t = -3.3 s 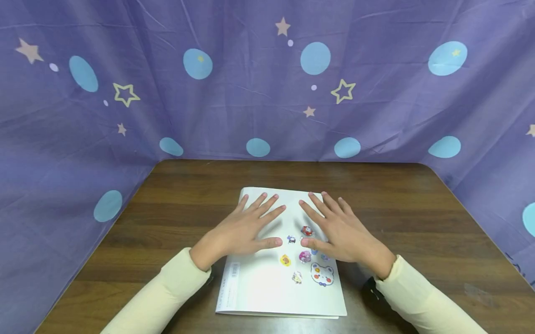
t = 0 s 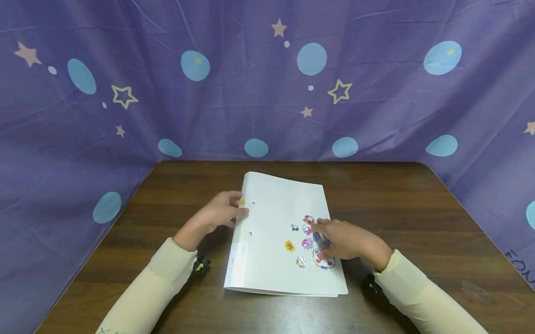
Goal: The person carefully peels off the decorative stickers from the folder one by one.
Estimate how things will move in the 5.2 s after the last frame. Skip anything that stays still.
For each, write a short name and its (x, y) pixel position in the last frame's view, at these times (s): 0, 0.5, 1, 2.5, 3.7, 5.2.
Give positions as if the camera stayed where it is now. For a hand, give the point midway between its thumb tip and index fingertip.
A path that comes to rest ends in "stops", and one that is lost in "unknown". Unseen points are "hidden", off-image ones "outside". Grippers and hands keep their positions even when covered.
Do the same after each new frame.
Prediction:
right hand: (309, 242) (307, 239) (307, 237) (300, 241) (295, 252) (303, 251)

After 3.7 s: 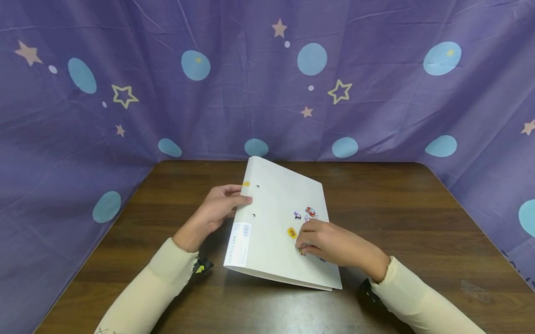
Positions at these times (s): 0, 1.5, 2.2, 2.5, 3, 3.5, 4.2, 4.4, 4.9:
small white and yellow cartoon sticker: (302, 251) (301, 251) (301, 253) (302, 253) (322, 244) (339, 237) (343, 232) (342, 231) hidden
right hand: (295, 252) (303, 250) (295, 251) (298, 250) (311, 243) (337, 237) (337, 239) (332, 233) (317, 230)

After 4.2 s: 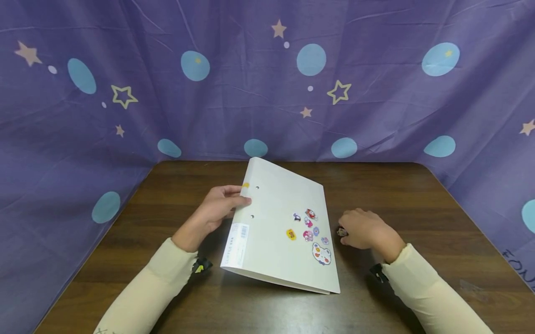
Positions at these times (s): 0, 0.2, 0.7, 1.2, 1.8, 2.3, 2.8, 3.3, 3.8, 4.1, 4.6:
right hand: (336, 238) (332, 233) (317, 230) (305, 231) (300, 239) (299, 241) (299, 238) (300, 238) (300, 237) stops

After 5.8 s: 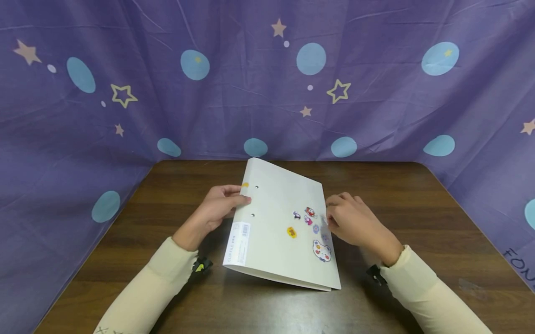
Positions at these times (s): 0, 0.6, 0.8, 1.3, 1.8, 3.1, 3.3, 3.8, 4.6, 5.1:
right hand: (325, 223) (340, 226) (336, 232) (337, 234) (331, 233) (310, 254) (309, 254) (310, 254) (314, 249) (319, 246)

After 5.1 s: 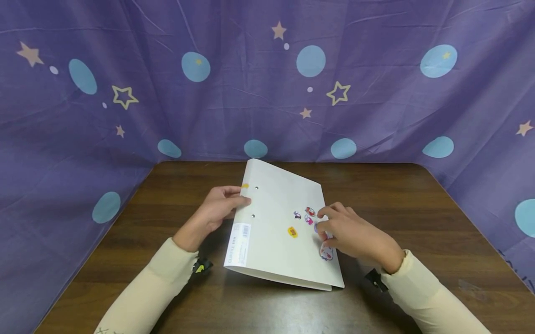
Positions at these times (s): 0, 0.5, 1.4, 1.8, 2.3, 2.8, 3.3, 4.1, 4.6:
large bear-shaped sticker: (326, 251) (330, 254) (339, 264) (348, 263) stops
right hand: (320, 245) (331, 233) (323, 257) (328, 255) (329, 247) (318, 237) stops

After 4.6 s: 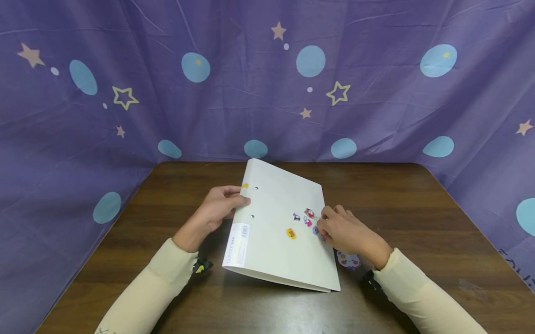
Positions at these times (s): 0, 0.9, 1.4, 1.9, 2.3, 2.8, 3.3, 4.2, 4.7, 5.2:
small lilac sticker: (324, 238) (324, 240) (323, 239) (325, 240) (334, 233) (341, 241) (343, 241) hidden hidden hidden
right hand: (320, 238) (323, 236) (321, 242) (323, 241) (326, 241) (340, 241) (340, 240) (317, 229) (310, 233) (309, 234)

